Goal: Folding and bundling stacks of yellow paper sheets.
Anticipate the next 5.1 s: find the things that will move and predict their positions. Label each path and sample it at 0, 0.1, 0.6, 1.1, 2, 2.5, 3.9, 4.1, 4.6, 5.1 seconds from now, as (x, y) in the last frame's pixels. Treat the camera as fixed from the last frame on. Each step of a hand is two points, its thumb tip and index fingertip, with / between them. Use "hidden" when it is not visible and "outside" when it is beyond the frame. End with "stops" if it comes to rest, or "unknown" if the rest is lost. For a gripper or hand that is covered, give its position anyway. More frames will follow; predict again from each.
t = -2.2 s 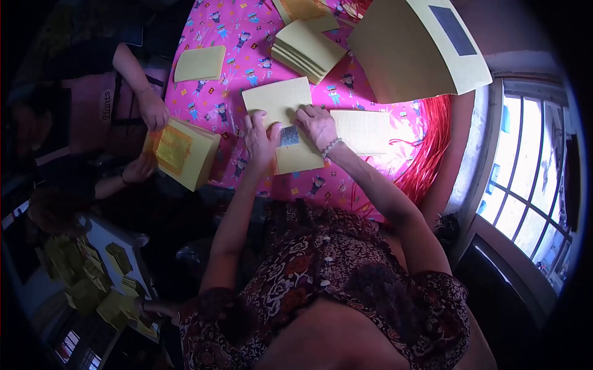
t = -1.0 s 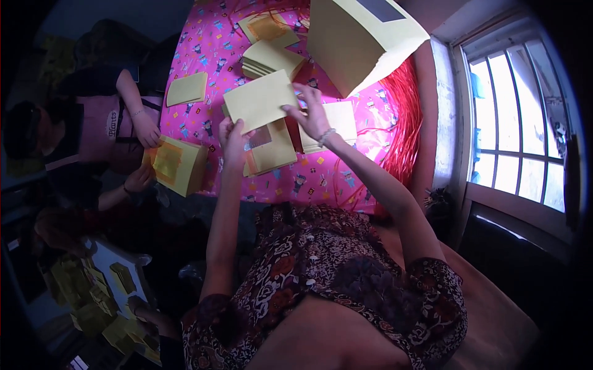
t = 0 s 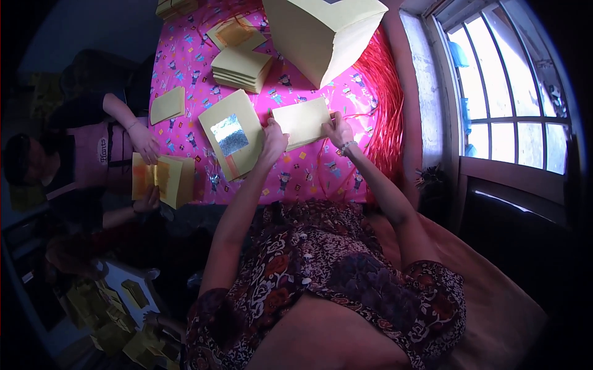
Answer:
yellow paper sheets with silver foil: (231, 133) (231, 133) (231, 133) (225, 136) (225, 135) (226, 136) (219, 116) (219, 116) (222, 117) (219, 112)
left hand: (289, 135)/(274, 124) (289, 136)/(274, 123) (285, 135)/(286, 126) (227, 154)/(228, 147) (222, 157)/(228, 152) (221, 159)/(228, 152) (221, 134)/(206, 129) (222, 134)/(205, 129) (229, 133)/(221, 134) (236, 131)/(223, 133)
right hand: (324, 124)/(331, 117) (323, 125)/(330, 117) (328, 121)/(331, 109) (275, 156)/(270, 141) (265, 156)/(269, 151) (265, 156)/(269, 150) (249, 114)/(262, 112) (250, 114)/(263, 112) (250, 115)/(262, 112) (246, 132)/(248, 125)

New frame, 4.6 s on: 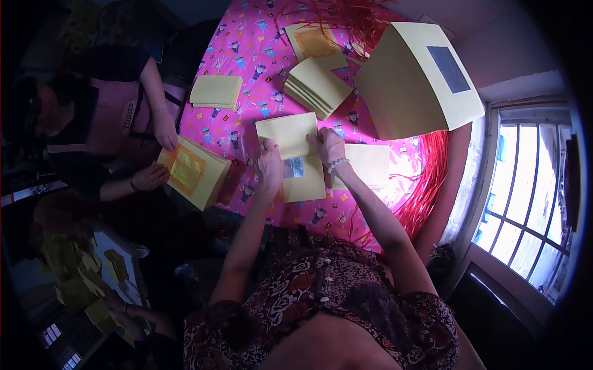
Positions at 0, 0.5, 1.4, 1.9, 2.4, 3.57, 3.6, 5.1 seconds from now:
yellow paper sheets with silver foil: (287, 135) (287, 131) (282, 126) (282, 124) (343, 137) (352, 153) (353, 154) (359, 149)
left hand: (281, 148)/(272, 145) (290, 150)/(276, 146) (275, 143)/(267, 139) (266, 139)/(266, 136) (326, 156)/(322, 142) (336, 164)/(330, 147) (336, 163)/(330, 146) (355, 193)/(342, 177)
right hand: (308, 138)/(320, 139) (300, 155)/(305, 149) (297, 153)/(296, 142) (303, 147)/(305, 141) (372, 156)/(376, 148) (373, 168)/(381, 157) (373, 167)/(380, 156) (353, 181)/(360, 161)

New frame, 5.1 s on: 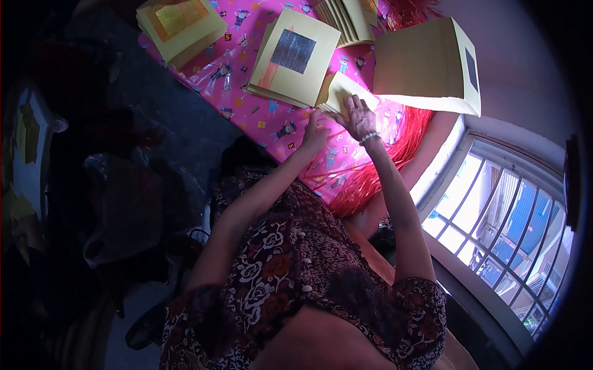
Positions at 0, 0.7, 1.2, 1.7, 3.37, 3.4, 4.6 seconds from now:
yellow paper sheets with silver foil: (296, 55) (296, 55) (296, 55) (296, 55) (300, 47) (298, 46) (292, 37)
left hand: (327, 130)/(320, 110) (321, 130)/(314, 109) (319, 132)/(313, 110) (307, 128)/(312, 118) (247, 66)/(267, 55) (246, 66)/(267, 55) (264, 40)/(245, 40)
right hand: (334, 116)/(348, 101) (332, 116)/(343, 101) (332, 115)/(342, 101) (329, 104)/(348, 86) (316, 87)/(319, 90) (318, 87)/(321, 89) (319, 52)/(328, 61)

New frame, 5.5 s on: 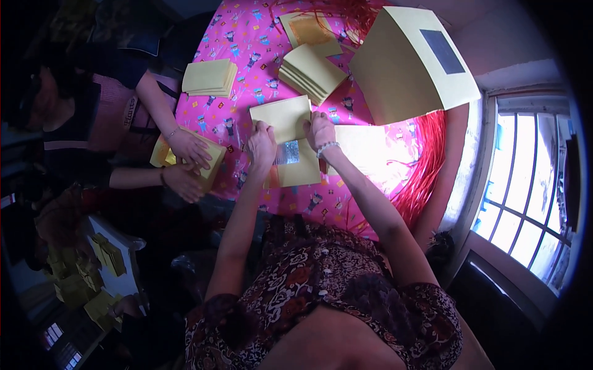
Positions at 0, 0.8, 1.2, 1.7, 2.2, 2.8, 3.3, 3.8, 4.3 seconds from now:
yellow paper sheets with silver foil: (281, 118) (282, 118) (279, 118) (276, 114) (340, 129) (345, 144) (344, 146) hidden hidden
stack of folded yellow paper: (358, 154) (358, 154) (358, 154) (358, 154) (358, 154) (358, 154) (352, 154) (349, 154) (350, 166)
left hand: (274, 128)/(265, 128) (283, 141)/(267, 129) (274, 135)/(265, 130) (256, 125)/(253, 126) (323, 138)/(317, 126) (331, 152)/(322, 140) (329, 154)/(322, 143) (344, 166)/(337, 165) (340, 168)/(320, 160)
right hand: (304, 121)/(315, 118) (301, 140)/(301, 134) (294, 142)/(297, 127) (296, 133)/(295, 130) (368, 151)/(369, 147) (366, 167)/(364, 157) (352, 151)/(360, 131) (347, 157)/(350, 131) (350, 156)/(370, 141)

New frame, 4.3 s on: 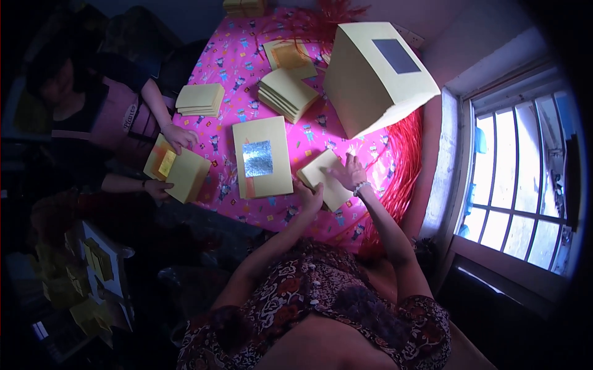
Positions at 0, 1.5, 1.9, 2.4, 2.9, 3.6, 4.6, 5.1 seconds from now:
stack of folded yellow paper: (328, 179) (329, 181) (329, 181) (329, 181) (329, 181) (329, 181) (321, 192) (332, 183)
stack of folded yellow paper: (287, 94) (287, 94) (290, 95) (295, 89) (326, 107) (341, 175) (337, 178) (333, 178)
left hand: (320, 183)/(301, 176) (268, 93)/(268, 99) (276, 93)/(270, 104) (279, 84)/(281, 88) (274, 115)/(284, 117) (322, 208)/(319, 188) (331, 182)/(324, 173) (325, 181)/(323, 175)
right hand: (329, 171)/(349, 155) (295, 113)/(293, 98) (293, 115)/(289, 100) (293, 111)/(297, 87) (339, 128)/(353, 109) (357, 172)/(348, 171) (343, 167)/(337, 170) (336, 167)/(327, 171)

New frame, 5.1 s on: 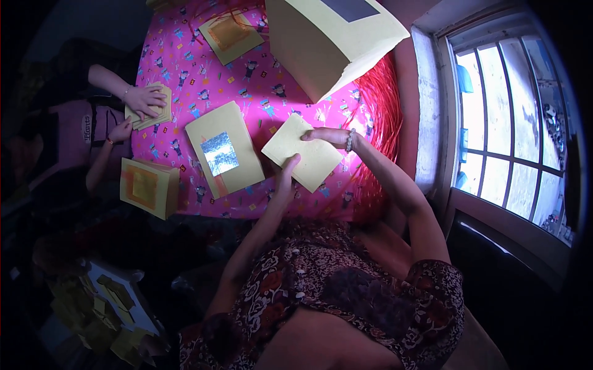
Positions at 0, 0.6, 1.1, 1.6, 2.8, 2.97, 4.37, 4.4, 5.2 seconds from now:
left hand: (295, 155)/(294, 148) (285, 156)/(292, 149) (283, 151)/(295, 145) (272, 145)/(280, 138) (272, 144)/(286, 137) (272, 143)/(287, 137) (265, 111)/(275, 127) (265, 111)/(275, 127) (275, 101)/(280, 101)
right hand: (303, 138)/(297, 143) (292, 136)/(283, 142) (297, 135)/(284, 143) (282, 122)/(272, 133) (284, 117)/(272, 133) (292, 111)/(274, 124) (329, 159)/(307, 149) (329, 159)/(308, 150) (377, 126)/(378, 128)

